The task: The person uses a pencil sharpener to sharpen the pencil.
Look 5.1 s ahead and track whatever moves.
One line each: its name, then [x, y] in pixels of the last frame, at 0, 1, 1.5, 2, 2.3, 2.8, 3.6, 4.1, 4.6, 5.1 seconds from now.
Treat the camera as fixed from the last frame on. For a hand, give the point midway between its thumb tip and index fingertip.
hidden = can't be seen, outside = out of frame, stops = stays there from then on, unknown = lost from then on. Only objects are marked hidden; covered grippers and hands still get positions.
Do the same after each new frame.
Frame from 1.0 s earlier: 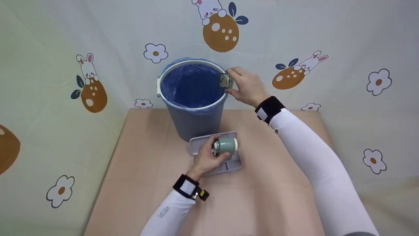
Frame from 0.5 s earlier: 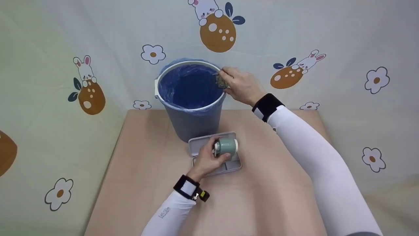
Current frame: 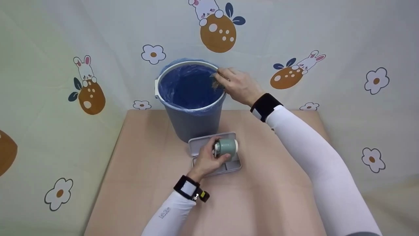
green pencil sharpener: [227, 147] [227, 148] [227, 148] [227, 148] [228, 147] [227, 146] [219, 139] [218, 138] [222, 142] [227, 143]
clear plastic shavings drawer: [219, 81] [214, 85] [212, 86] [210, 87] [209, 88] [219, 85] [239, 111] [238, 138] [238, 144] [239, 148]
left hand: [225, 148] [225, 149] [226, 149] [226, 149] [226, 149] [226, 147] [216, 140] [216, 139] [220, 142] [226, 145]
right hand: [215, 81] [210, 87] [208, 94] [206, 97] [208, 92] [215, 87] [239, 114] [240, 139] [237, 146] [234, 148]

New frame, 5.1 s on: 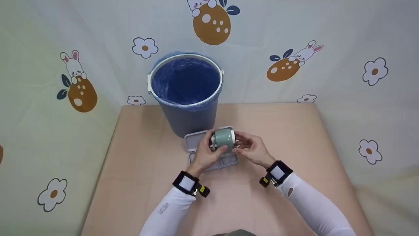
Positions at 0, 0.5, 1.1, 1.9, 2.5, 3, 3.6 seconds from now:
green pencil sharpener: [223, 138] [226, 139] [228, 142] [241, 144] [252, 145] [255, 146] [255, 147]
left hand: [222, 140] [224, 141] [227, 143] [238, 145] [247, 147] stops
right hand: [230, 143] [230, 145] [230, 147] [241, 147] [252, 150] stops

